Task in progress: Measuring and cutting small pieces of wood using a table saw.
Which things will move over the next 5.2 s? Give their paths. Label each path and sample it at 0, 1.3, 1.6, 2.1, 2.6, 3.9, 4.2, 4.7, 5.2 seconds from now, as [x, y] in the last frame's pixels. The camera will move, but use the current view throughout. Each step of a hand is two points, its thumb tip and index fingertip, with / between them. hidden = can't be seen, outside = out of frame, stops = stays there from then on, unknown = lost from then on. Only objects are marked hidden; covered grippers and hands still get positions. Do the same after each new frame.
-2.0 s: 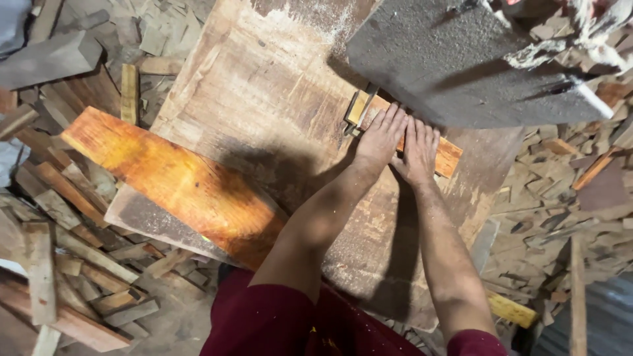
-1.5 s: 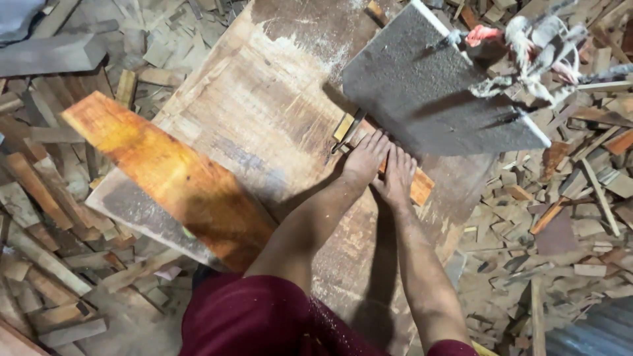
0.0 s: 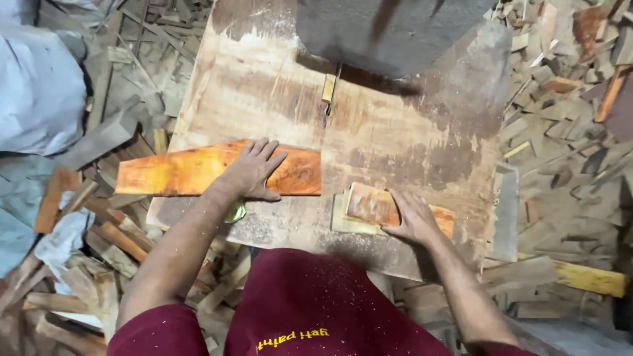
tapered orange wooden board: [223, 171] [264, 154] [270, 163] [274, 211] [314, 219] [325, 191] [327, 187] [328, 176] [335, 159]
short dusty rectangular plank: [396, 211] [317, 184] [381, 238] [408, 247] [424, 233] stops
left hand: [276, 199]/[283, 152] [264, 183]/[256, 133] [254, 181]/[253, 130] [272, 263]/[243, 214] [294, 277]/[281, 249] [308, 219]/[301, 195] [309, 217]/[300, 191] [312, 201]/[304, 177] [318, 169]/[311, 148]
right hand: [384, 228]/[393, 186] [311, 188]/[319, 158] [370, 253]/[373, 207] [389, 257]/[407, 227] [303, 298]/[326, 259] [326, 304]/[338, 268] [324, 300]/[338, 263] [326, 283]/[340, 250] [330, 245]/[344, 218]

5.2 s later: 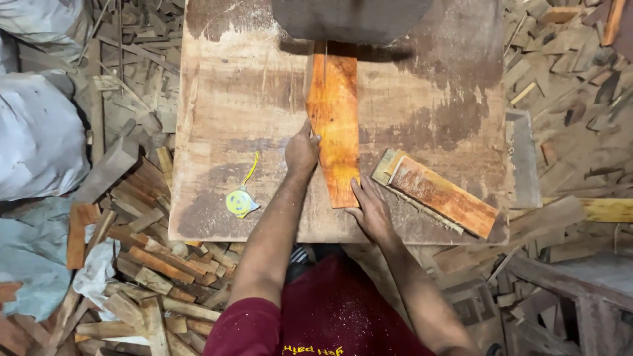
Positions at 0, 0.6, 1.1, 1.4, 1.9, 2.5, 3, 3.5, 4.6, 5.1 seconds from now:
tapered orange wooden board: [335, 129] [329, 89] [322, 74] [319, 66] [322, 63] [324, 83] [329, 148] [274, 128] [256, 117] [247, 112]
short dusty rectangular plank: [443, 197] [443, 197] [443, 197] [443, 197] [443, 197] [443, 197] [443, 197] [421, 165] [301, 133] [299, 129]
left hand: [319, 139]/[307, 119] [308, 171]/[306, 156] [302, 176]/[300, 163] [300, 170]/[296, 156] [295, 162]/[292, 149] [297, 170]/[293, 156] [330, 191]/[312, 164] [242, 158]/[260, 126] [264, 141]/[256, 96] [267, 140]/[259, 98]
right hand: [346, 210]/[354, 180] [340, 163]/[348, 130] [330, 132]/[337, 99] [327, 119]/[334, 87] [327, 103]/[333, 70] [326, 134]/[334, 107] [327, 238]/[336, 211] [413, 184]/[440, 149] [318, 118]/[304, 99] [310, 113]/[303, 95]

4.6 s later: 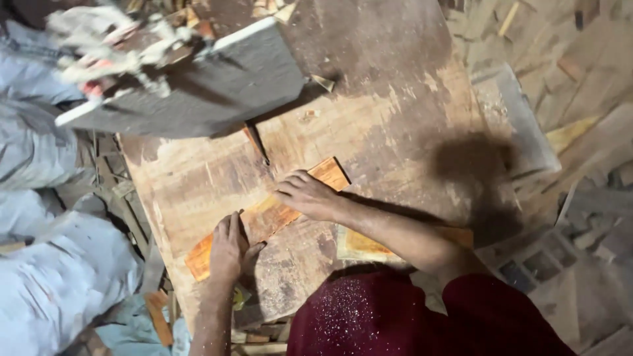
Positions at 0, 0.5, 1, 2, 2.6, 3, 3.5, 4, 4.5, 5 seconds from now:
tapered orange wooden board: [242, 229] [232, 231] [230, 229] [222, 234] [258, 212] [262, 193] [259, 181] [257, 179] [256, 177] [251, 170]
short dusty rectangular plank: [295, 201] [294, 196] [297, 194] [296, 192] [317, 180] [326, 157] [324, 145] [324, 142] [322, 139] [317, 135]
left hand: [262, 245]/[232, 210] [263, 244]/[236, 209] [265, 238]/[240, 205] [265, 236]/[240, 203] [275, 222]/[255, 192] [264, 216]/[226, 188] [263, 205]/[230, 179] [262, 203]/[227, 177] [260, 200]/[224, 174] [258, 194]/[221, 166]
right hand: [299, 198]/[275, 189] [288, 195]/[274, 182] [291, 195]/[276, 181] [291, 194]/[275, 179] [309, 211]/[292, 170] [325, 184]/[304, 146] [323, 174]/[303, 134] [322, 171]/[302, 131] [321, 169]/[300, 128] [316, 165]/[296, 125]

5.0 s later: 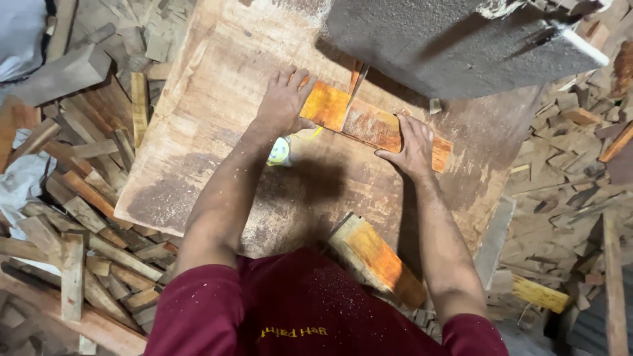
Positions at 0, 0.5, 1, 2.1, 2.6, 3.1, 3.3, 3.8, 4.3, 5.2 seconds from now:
tapered orange wooden board: [328, 106] [323, 112] [326, 103] [327, 90] [325, 84] [299, 139] [307, 156] [348, 141] [356, 117] [260, 98]
short dusty rectangular plank: [397, 134] [394, 140] [396, 133] [399, 121] [402, 120] [364, 208] [357, 222] [364, 218] stops
left hand: [313, 130]/[313, 76] [301, 144]/[298, 88] [309, 133]/[308, 88] [314, 113]/[314, 71] [312, 111]/[313, 67] [279, 155]/[286, 118] [284, 170]/[289, 129] [319, 152]/[327, 117] [328, 131]/[338, 94] [261, 124]/[252, 84]
right hand: [376, 155]/[399, 113] [375, 162]/[397, 122] [377, 155]/[401, 114] [378, 142]/[404, 102] [380, 137]/[409, 98] [346, 227]/[368, 187] [341, 230]/[357, 197] [353, 167]/[374, 147] [363, 145]/[382, 125] [397, 118]/[416, 97]

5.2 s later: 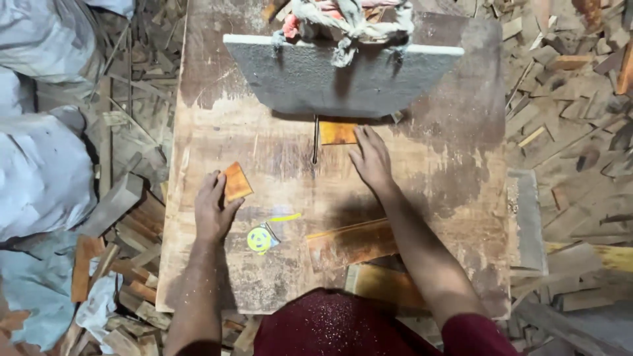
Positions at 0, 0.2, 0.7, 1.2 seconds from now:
small square orange wood piece: [339, 133] [340, 135] [343, 195] [355, 193]
right hand: [352, 151]/[358, 128] [348, 146]/[350, 125] [363, 200]/[352, 189] [360, 212]/[375, 192]

